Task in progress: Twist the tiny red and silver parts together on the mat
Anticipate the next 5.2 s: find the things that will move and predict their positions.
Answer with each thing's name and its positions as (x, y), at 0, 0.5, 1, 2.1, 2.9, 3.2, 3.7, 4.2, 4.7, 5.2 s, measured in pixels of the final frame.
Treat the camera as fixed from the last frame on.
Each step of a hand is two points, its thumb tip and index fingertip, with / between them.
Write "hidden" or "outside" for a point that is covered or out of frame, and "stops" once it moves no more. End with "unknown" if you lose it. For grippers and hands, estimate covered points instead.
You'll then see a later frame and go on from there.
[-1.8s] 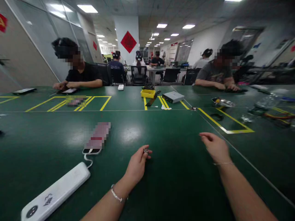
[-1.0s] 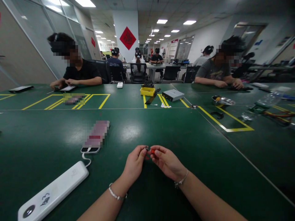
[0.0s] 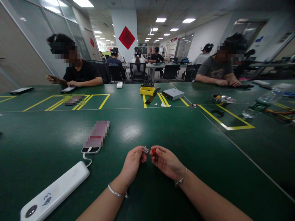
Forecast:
tiny red plastic part: (153, 150) (153, 152) (154, 151) (151, 148) hidden hidden (255, 156) (255, 156) hidden hidden
tiny silver and dark part: (146, 150) (147, 149) (148, 149) (148, 151) hidden hidden (256, 158) (256, 158) hidden hidden
left hand: (143, 146)/(148, 152) (148, 152)/(146, 148) (148, 153)/(147, 147) (148, 154)/(149, 152) (141, 149)/(139, 142) (141, 150)/(140, 141) (146, 154)/(147, 145) (148, 154)/(147, 144) (145, 152)/(147, 147) (146, 151)/(151, 146)
right hand: (157, 151)/(153, 150) (156, 153)/(153, 150) (156, 154)/(156, 149) (155, 150)/(152, 147) (249, 154)/(245, 152) (242, 148)/(248, 143) (148, 164)/(144, 150) (213, 136)/(219, 132) (244, 154)/(252, 152) (217, 139)/(215, 137)

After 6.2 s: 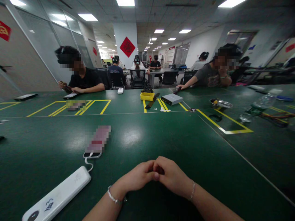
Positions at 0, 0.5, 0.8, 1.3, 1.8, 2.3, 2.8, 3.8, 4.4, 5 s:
tiny red plastic part: hidden hidden hidden (162, 148) (154, 152) (155, 153) (152, 153) (231, 146) (235, 150) (242, 156)
tiny silver and dark part: hidden hidden (142, 150) (144, 150) (148, 153) (147, 154) (149, 155) (229, 148) (235, 152) (242, 158)
left hand: (158, 176)/(161, 174) (149, 157)/(154, 158) (142, 150)/(145, 147) (143, 151)/(146, 151) (147, 154)/(148, 152) (148, 157)/(149, 153) (150, 159)/(150, 155) (142, 152)/(139, 145) (139, 152)/(140, 147) (154, 166)/(152, 150)
right hand: (156, 176)/(158, 173) (187, 143)/(188, 143) (241, 155)/(239, 155) (165, 148)/(163, 145) (157, 155)/(157, 152) (157, 152)/(156, 153) (157, 154)/(152, 152) (228, 147)/(228, 147) (242, 150)/(241, 149) (156, 162)/(153, 150)

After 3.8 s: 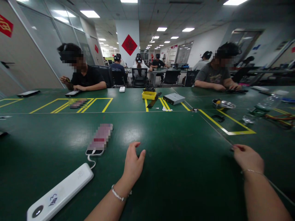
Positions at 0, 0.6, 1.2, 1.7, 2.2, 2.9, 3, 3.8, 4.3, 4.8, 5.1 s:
tiny red plastic part: (234, 147) (239, 152) (246, 157) (246, 157) (246, 157) (246, 157) (246, 157) (196, 154) (162, 152) stops
tiny silver and dark part: (232, 149) (238, 153) (246, 160) hidden hidden (153, 154) (151, 153) (152, 156) (150, 151) (151, 154) (149, 154)
left hand: (144, 151)/(141, 144) (141, 150)/(142, 146) (156, 165)/(154, 150) (155, 164)/(153, 149) (154, 164)/(153, 150) (148, 152)/(153, 150) (149, 153)/(151, 149) (152, 160)/(152, 152) (149, 153)/(151, 151) (152, 159)/(150, 152) (151, 158)/(150, 152)
right hand: (231, 148)/(230, 148) (244, 151)/(244, 150) (158, 161)/(155, 149) (238, 153)/(255, 155) (242, 156)/(242, 154) (162, 153)/(162, 146) (181, 145)/(181, 138) (204, 144)/(201, 140) (161, 154)/(161, 149) (164, 151)/(160, 152) (162, 152)/(160, 154)

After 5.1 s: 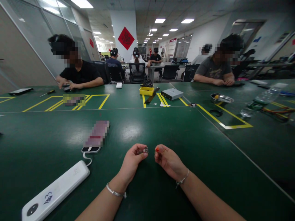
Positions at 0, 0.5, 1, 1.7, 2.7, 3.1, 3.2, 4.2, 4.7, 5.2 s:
tiny red plastic part: (157, 149) (153, 151) (150, 151) (150, 153) (225, 138) hidden hidden hidden hidden hidden
tiny silver and dark part: (145, 150) (150, 154) (147, 154) (147, 155) (229, 139) hidden hidden hidden hidden hidden
left hand: (148, 154)/(146, 148) (148, 157)/(150, 152) (147, 157)/(148, 152) (147, 156)/(147, 153) (142, 150)/(140, 141) (142, 151)/(141, 143) (142, 151)/(141, 144) (147, 160)/(148, 147) (147, 160)/(149, 150) (147, 160)/(150, 151)
right hand: (159, 147)/(157, 150) (155, 149)/(154, 150) (155, 151)/(149, 151) (153, 155)/(147, 152) (222, 140)/(220, 138) (250, 160)/(249, 155) (247, 158)/(250, 153) (226, 142)/(237, 139) (247, 157)/(247, 156) (248, 154)/(245, 154)

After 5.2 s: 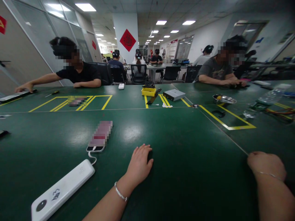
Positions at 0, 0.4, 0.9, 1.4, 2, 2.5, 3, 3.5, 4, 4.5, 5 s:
tiny red plastic part: hidden (252, 155) (252, 155) (252, 155) (252, 155) (226, 155) (197, 154) (165, 153) (165, 153) (168, 153) (162, 157)
left hand: (150, 160)/(153, 151) (150, 159)/(152, 150) (158, 164)/(157, 165) (157, 165)/(159, 165) (157, 163)/(159, 164) (154, 160)/(156, 157) (156, 161)/(157, 158) (155, 159)/(156, 156) (155, 161)/(155, 156) (155, 156)/(156, 155) (157, 162)/(157, 159)
right hand: (252, 155)/(248, 155) (203, 142)/(201, 142) (162, 157)/(160, 160) (165, 167)/(158, 163) (171, 155)/(165, 151) (235, 149)/(236, 153) (210, 144)/(208, 142) (166, 156)/(163, 151) (166, 154)/(164, 153) (168, 150)/(165, 155) (162, 156)/(162, 157)

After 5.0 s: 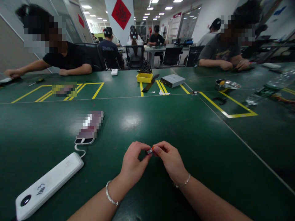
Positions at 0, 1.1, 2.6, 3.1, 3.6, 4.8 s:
tiny red plastic part: (153, 149) (243, 132) (269, 151) hidden hidden hidden
tiny silver and dark part: (149, 152) (245, 136) (268, 153) hidden hidden (139, 138)
left hand: (149, 153)/(149, 150) (138, 143)/(135, 132) (144, 151)/(145, 137) (143, 151)/(145, 139) (143, 151)/(145, 140) (138, 140)/(137, 135)
right hand: (153, 148)/(154, 148) (238, 133)/(235, 131) (212, 132)/(219, 126) unknown

